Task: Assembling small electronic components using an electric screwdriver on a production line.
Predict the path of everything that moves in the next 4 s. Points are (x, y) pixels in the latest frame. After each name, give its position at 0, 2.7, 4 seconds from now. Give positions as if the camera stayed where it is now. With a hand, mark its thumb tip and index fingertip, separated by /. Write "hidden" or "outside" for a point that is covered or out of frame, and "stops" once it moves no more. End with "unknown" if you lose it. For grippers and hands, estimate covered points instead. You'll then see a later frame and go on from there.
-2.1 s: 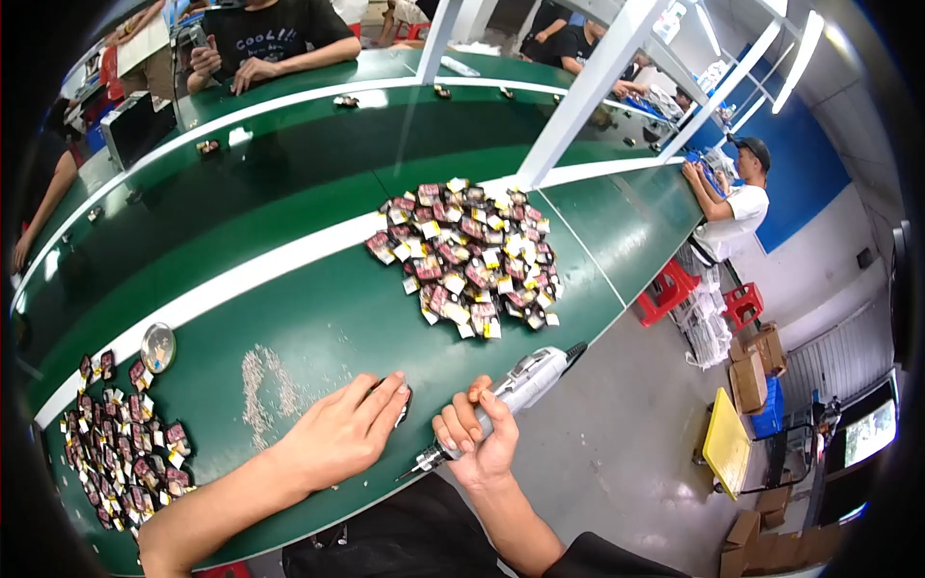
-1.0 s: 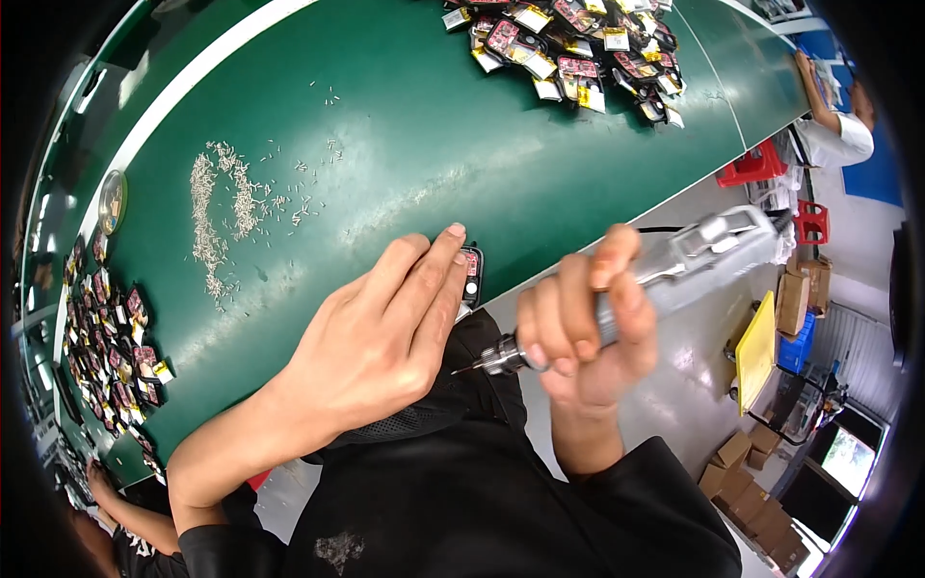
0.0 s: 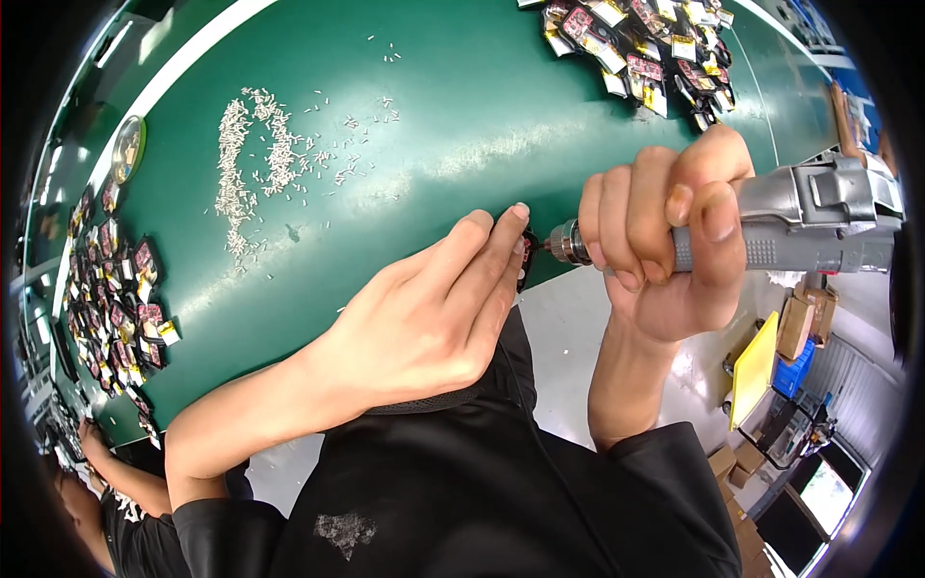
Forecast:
silver electric screwdriver: (730, 228) (680, 208) (681, 181)
black and red circuit module: (522, 257) (423, 163) (423, 163)
left hand: (463, 285)/(504, 240) (670, 562)/(652, 540) (344, 402)/(339, 383)
right hand: (737, 199)/(688, 212) (730, 182)/(727, 191) (692, 147)/(682, 147)

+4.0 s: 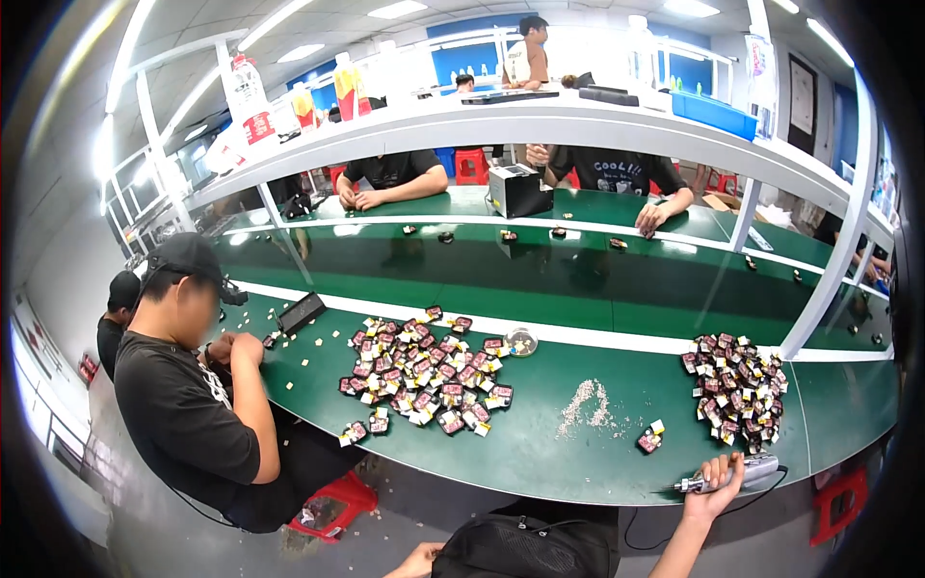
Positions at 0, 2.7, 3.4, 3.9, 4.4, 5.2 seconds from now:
black and red circuit module: (649, 438) (649, 438) (649, 438) (649, 438) (648, 433) (499, 386)
right hand: (742, 456)/(737, 455) (754, 461)/(755, 464) (756, 461)/(756, 463) (749, 461)/(740, 461) stops

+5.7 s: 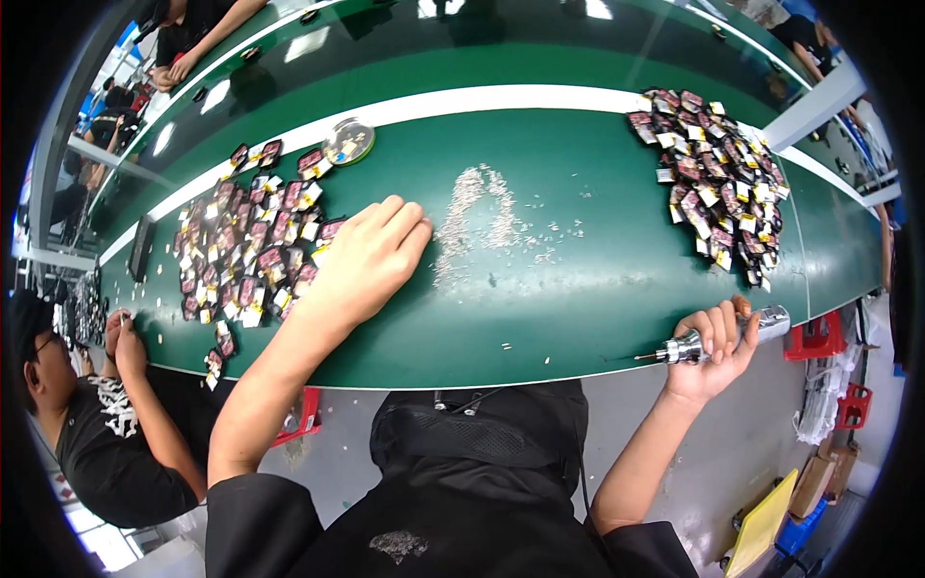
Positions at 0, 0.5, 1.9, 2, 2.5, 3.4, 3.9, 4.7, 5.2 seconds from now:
silver electric screwdriver: (720, 337) (701, 350) (713, 380) (715, 379) (733, 390) (684, 378) (752, 373) (735, 331) (743, 318)
black and red circuit module: (642, 127) (642, 127) (642, 127) (642, 127) (625, 121) (634, 338) (629, 346) stops
tiny silver screw: hidden hidden (594, 384) (599, 380) (630, 385) (647, 375) (658, 367) (651, 329) hidden
left hand: (409, 239)/(415, 228) (495, 361)/(484, 365) (591, 367)/(590, 373) (598, 364)/(601, 364) (624, 140)/(625, 109) (605, 346)/(635, 327) (589, 358)/(627, 331) stops
right hand: (757, 314)/(747, 311) (734, 332)/(721, 329) (755, 359)/(741, 355) (756, 360)/(743, 355) (761, 374)/(752, 373) (679, 357)/(674, 356) (797, 368)/(772, 362) (782, 314)/(752, 307) (749, 294)/(720, 302)

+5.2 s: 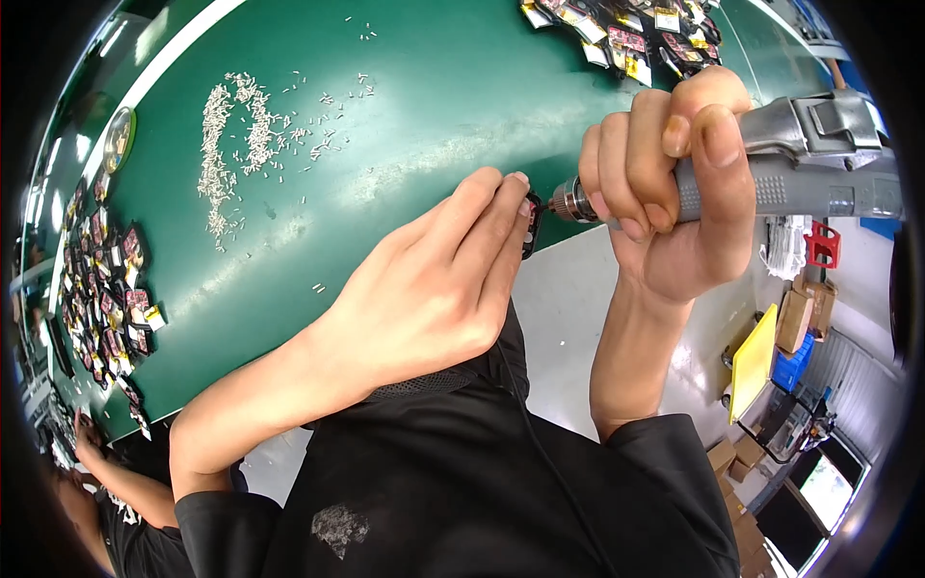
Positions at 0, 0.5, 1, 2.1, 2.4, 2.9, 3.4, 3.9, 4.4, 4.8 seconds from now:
silver electric screwdriver: (737, 176) (713, 198) (646, 194) (619, 346) (622, 354) (659, 356) (721, 281) (734, 287) (728, 299) (729, 292)
black and red circuit module: (529, 225) (140, 253) stops
tiny silver screw: hidden hidden hidden (387, 376) (396, 391) (436, 358) (539, 291) (561, 276) (551, 292) (551, 286)
left hand: (474, 254)/(514, 206) (146, 281)/(115, 242) (207, 217)/(196, 196) (352, 366)/(378, 375) (374, 386)/(401, 383) (419, 350)/(423, 356) (508, 270)/(527, 246) (548, 286)/(553, 265) (540, 280)/(546, 284) (542, 273)/(549, 289)
right hand: (741, 126)/(679, 142) (759, 163)/(738, 156) (687, 144)/(664, 146) (787, 300)/(742, 303) (772, 306)/(726, 321) (792, 326)/(749, 329) (769, 257)/(757, 252) (793, 266)/(783, 259) (803, 286)/(789, 274) (798, 272)/(797, 267)

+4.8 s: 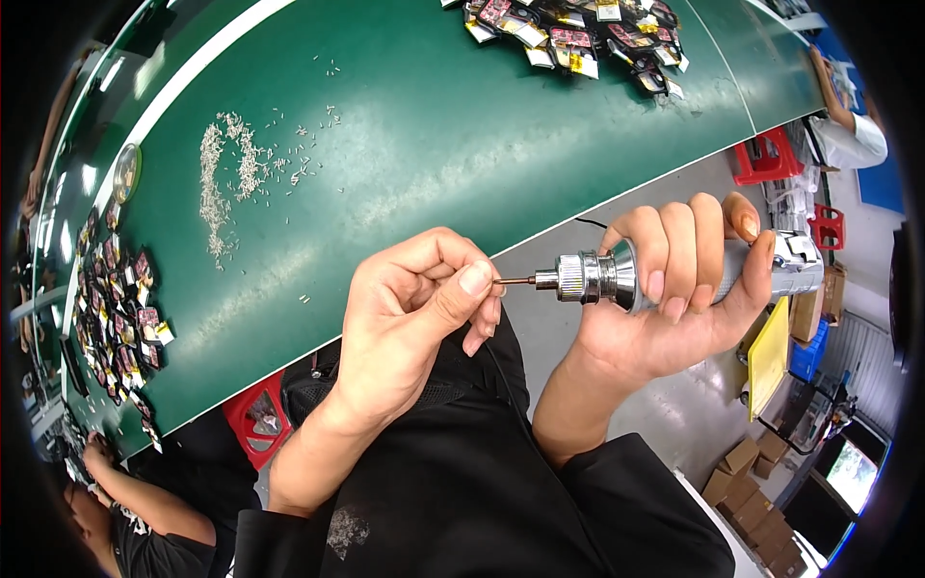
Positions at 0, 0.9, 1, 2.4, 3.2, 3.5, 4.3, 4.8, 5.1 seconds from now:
silver electric screwdriver: (691, 270) (721, 268) (724, 277) (563, 267) (596, 168) (577, 167) (654, 186) (557, 194) (563, 201)
black and red circuit module: (572, 48) (572, 48) (576, 45) (454, 231) (456, 247) (459, 250) (215, 274) hidden hidden
tiny silver screw: (496, 282) (551, 263) (548, 277) hidden (441, 220) (435, 222) hidden hidden hidden
left hand: (483, 269)/(497, 285) (527, 187)/(546, 124) (550, 95)/(576, 45) (422, 270)/(428, 226) (408, 296)/(426, 236) (416, 289)/(432, 236) (214, 295)/(187, 250) (207, 278)/(195, 256) (210, 262)/(203, 255)
right hand: (770, 238)/(762, 229) (764, 246)/(749, 240) (759, 252)/(747, 252) (531, 247)/(512, 245) (696, 100)/(614, 96) (668, 93)/(589, 106) (724, 143)/(681, 113) (582, 139)/(551, 146) (587, 148)/(555, 158)

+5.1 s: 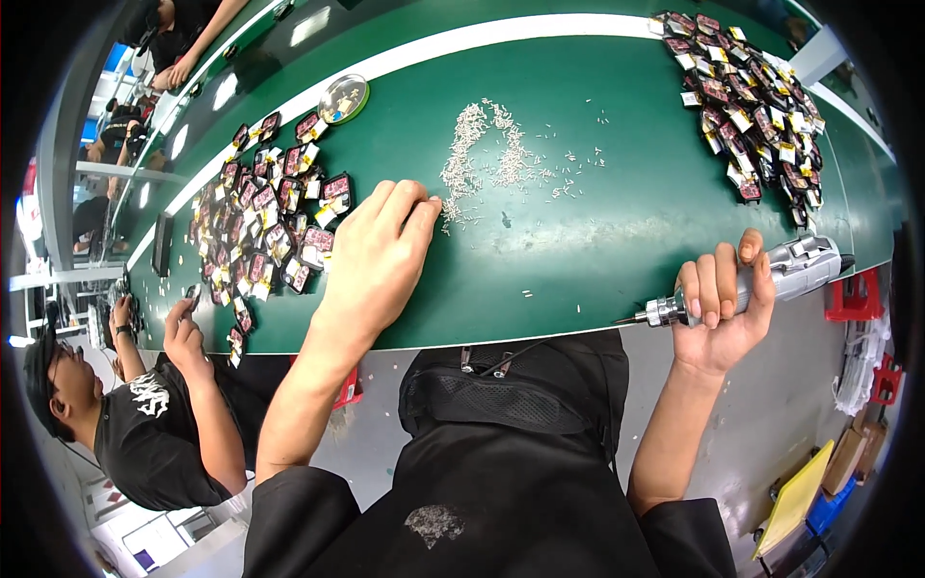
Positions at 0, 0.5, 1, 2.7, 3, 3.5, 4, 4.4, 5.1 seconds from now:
silver electric screwdriver: (744, 286) (738, 323) (730, 355) (791, 364) (771, 353) (757, 347) (721, 339) (718, 342) (777, 330)
black and red circuit module: (747, 186) (747, 186) (747, 186) (696, 221) (668, 243) (664, 273) (662, 278) (662, 275) (656, 295)
tiny silver screw: hidden hidden (576, 361) (685, 359) (657, 364) (645, 368) (605, 368) (627, 358) (666, 339)
left hand: (427, 216)/(429, 207) (525, 312)/(525, 322) (573, 351)/(580, 368) (672, 227)/(696, 207) (636, 259)/(667, 233) (646, 262)/(673, 248) (623, 287)/(651, 259) (621, 290)/(647, 257) (605, 320)/(642, 279)
right hand: (766, 255)/(750, 256) (801, 292)/(780, 289) (815, 324)/(788, 321) (813, 348)/(802, 346) (790, 335)/(777, 334) (761, 327)/(749, 326) (689, 317)/(680, 310) (691, 319)/(682, 314) (795, 319)/(776, 311)

